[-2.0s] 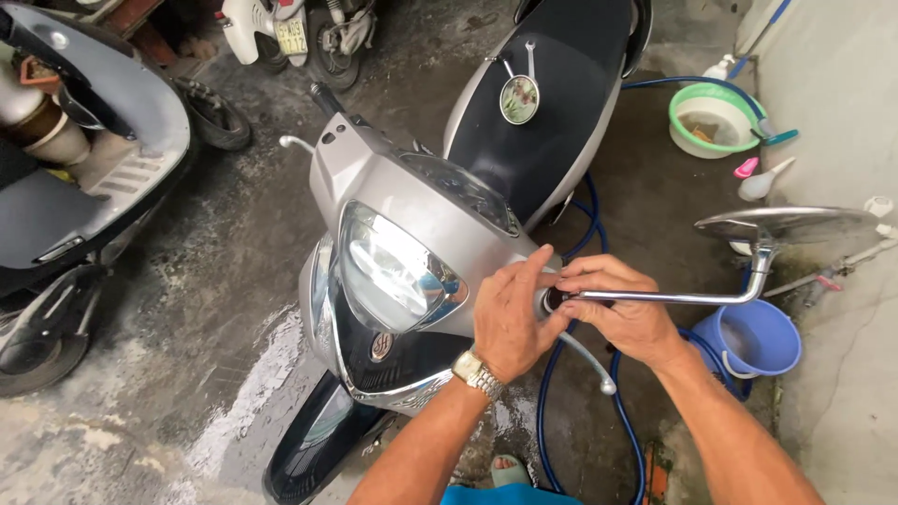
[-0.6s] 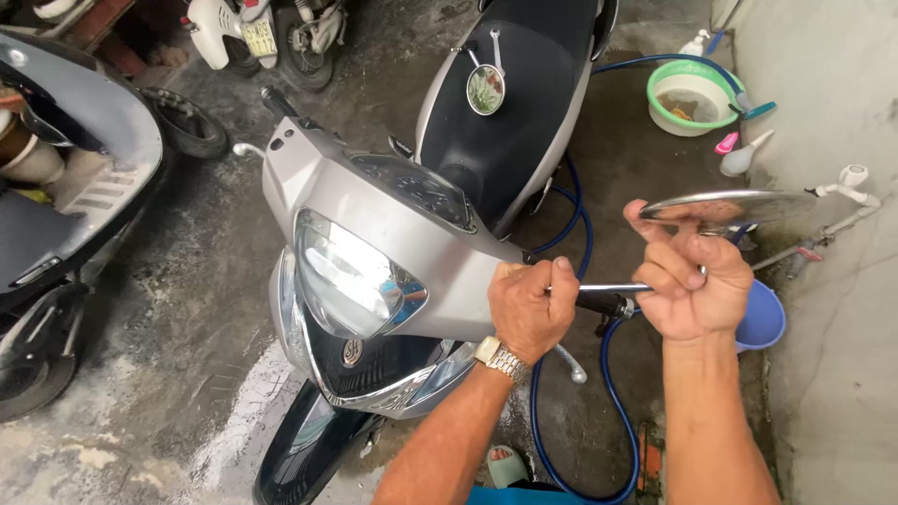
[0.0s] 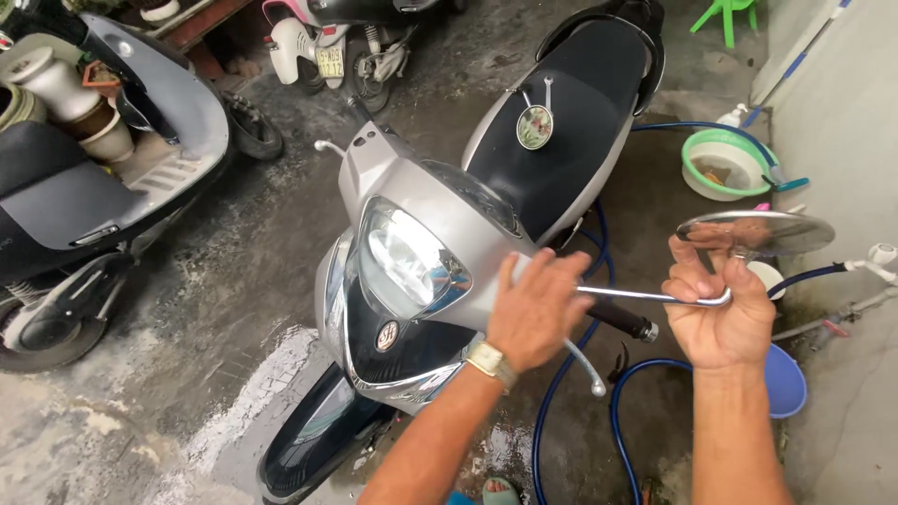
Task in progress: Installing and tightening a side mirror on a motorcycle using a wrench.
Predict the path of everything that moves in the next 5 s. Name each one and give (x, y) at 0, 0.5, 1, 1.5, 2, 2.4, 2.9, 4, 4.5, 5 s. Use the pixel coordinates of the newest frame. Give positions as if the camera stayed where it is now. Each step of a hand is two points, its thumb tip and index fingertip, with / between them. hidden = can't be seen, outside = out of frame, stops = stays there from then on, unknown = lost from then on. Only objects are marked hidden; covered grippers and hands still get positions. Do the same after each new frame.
round chrome side mirror with bent stem: (535, 126) (535, 126) (535, 126) (535, 126) (535, 126) (535, 126) (535, 126) (550, 134) (573, 19) outside
left hand: (589, 299)/(585, 258) (484, 359)/(496, 315) (306, 371)/(316, 350) (252, 299)/(268, 256) (204, 243)/(224, 201) (269, 173)/(287, 133) (402, 86)/(422, 82) (531, 95)/(534, 97) (495, 17)/(509, 32) outside
right hand: (732, 266)/(705, 235) (551, 305)/(577, 289) (374, 220)/(424, 185) (347, 177)/(405, 156) (346, 175)/(397, 161) (384, 127)/(431, 151) (426, 136)/(450, 166) (430, 153)/(451, 155) (433, 130)/(450, 130) (337, 50)/(337, 61)

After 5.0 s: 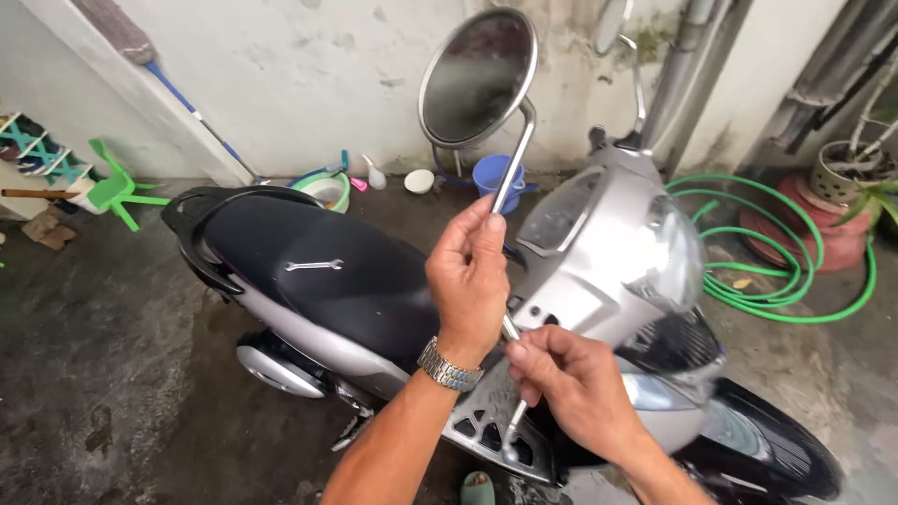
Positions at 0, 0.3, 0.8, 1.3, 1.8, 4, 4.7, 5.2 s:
round chrome side mirror with bent stem: (478, 79) (558, 109) (800, 179) (813, 327) (740, 293) (746, 371) (773, 218) (761, 225)
left hand: (493, 222)/(494, 200) (567, 251)/(568, 234) (629, 266)/(619, 252) (541, 291)/(549, 262) (548, 337)/(549, 284) (544, 298)/(548, 278) (547, 302)/(553, 298) (553, 305)/(556, 304)
right hand: (514, 352)/(512, 367) (586, 383)/(565, 394) (623, 272)/(616, 247) (678, 277)/(666, 272) (707, 265)/(694, 259) (742, 290)/(725, 288) (588, 249)/(586, 249) (584, 259)/(584, 258)

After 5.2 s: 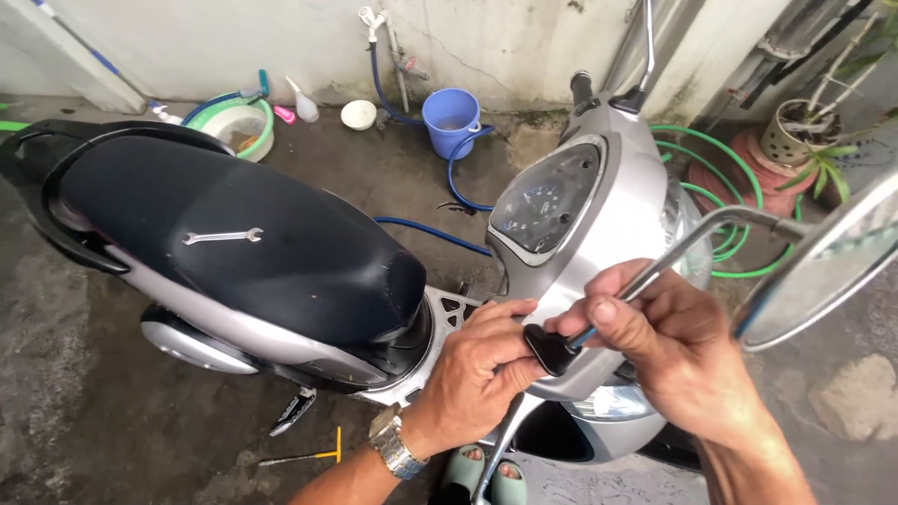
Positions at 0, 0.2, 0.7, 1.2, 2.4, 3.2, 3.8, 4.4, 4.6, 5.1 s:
round chrome side mirror with bent stem: (825, 264) (844, 257) (846, 275) (854, 306) (880, 409) (682, 410) (615, 376) (496, 205) (524, 175) (521, 187)
left hand: (552, 363)/(554, 358) (552, 367)/(557, 352) (588, 392)/(535, 368) (575, 384)/(529, 385) (576, 381)/(530, 379) (556, 372)/(530, 367) (561, 373)/(531, 367) (557, 370)/(529, 370) (558, 370)/(529, 371) (562, 379)/(536, 380)
right hand: (600, 308)/(596, 301) (598, 315)/(597, 307) (569, 374)/(583, 336) (565, 364)/(586, 331) (559, 384)/(588, 362) (536, 351)/(541, 322) (592, 370)/(605, 360) (530, 386)/(568, 377) (519, 392)/(551, 373) (506, 400)/(496, 364)

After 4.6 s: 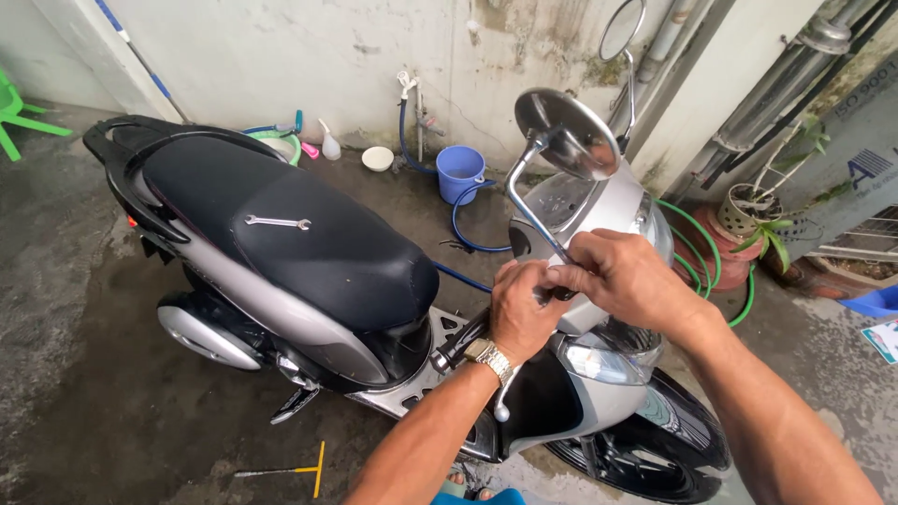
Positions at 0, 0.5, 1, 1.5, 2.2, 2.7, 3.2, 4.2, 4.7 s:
round chrome side mirror with bent stem: (567, 135) (568, 135) (591, 128) (671, 144) (699, 159) (746, 202) (760, 280) (661, 318) (544, 235)
right hand: (551, 274)/(571, 267) (546, 268)/(538, 253) (548, 263)/(540, 239) (564, 257)/(574, 240) (582, 264)/(583, 218) (581, 262)/(601, 244) (581, 261)/(609, 265) (572, 277)/(580, 272) (567, 296)/(557, 267)

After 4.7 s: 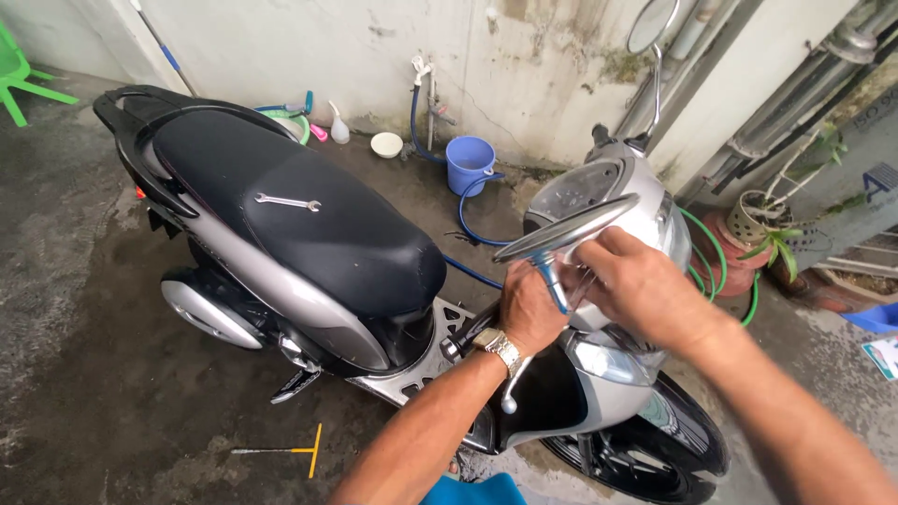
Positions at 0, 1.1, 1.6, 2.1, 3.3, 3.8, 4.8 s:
round chrome side mirror with bent stem: (567, 230) (594, 147) (558, 147) (609, 122) (668, 119) (667, 121) (760, 185)
left hand: (590, 278)/(575, 281) (598, 289)/(579, 277) (589, 293)/(572, 278) (587, 290)/(578, 274) (589, 285)/(572, 260) (597, 283)/(576, 253) (597, 296)/(581, 260)
right hand: (586, 293)/(578, 264) (635, 207)/(662, 175) (579, 170)/(505, 118) (607, 122)/(570, 72) (695, 144)/(654, 56) (614, 184)/(587, 116) (663, 163)/(702, 166)

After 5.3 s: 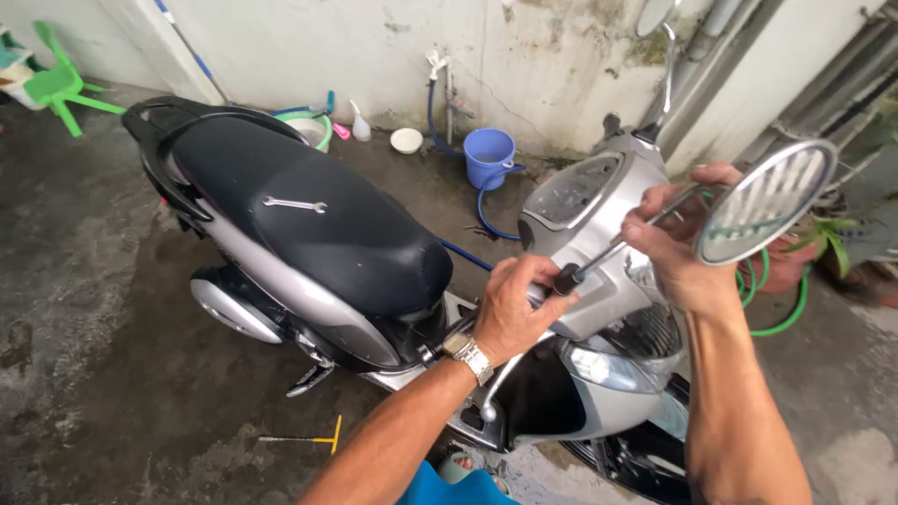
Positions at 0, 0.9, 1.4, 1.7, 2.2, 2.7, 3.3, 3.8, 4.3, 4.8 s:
round chrome side mirror with bent stem: (765, 202) (766, 322) (666, 362) (592, 317) (576, 307) (584, 170) (588, 152) (597, 131) (608, 129) (524, 137)
left hand: (574, 298)/(554, 278) (569, 297)/(552, 283) (564, 299)/(548, 284) (559, 293)/(549, 283) (546, 291)/(542, 282) (556, 300)/(535, 289) (551, 291)/(534, 290) (555, 291)/(539, 290) (542, 288)/(522, 290) (548, 293)/(531, 276)
right hand: (628, 231)/(695, 181) (638, 284)/(660, 309) (593, 344)/(614, 366) (581, 354)/(593, 358) (558, 253)/(584, 262) (533, 276)/(589, 298) (556, 287)/(601, 274) (555, 274)/(590, 287) (552, 267)/(596, 300) (492, 253)/(477, 252)

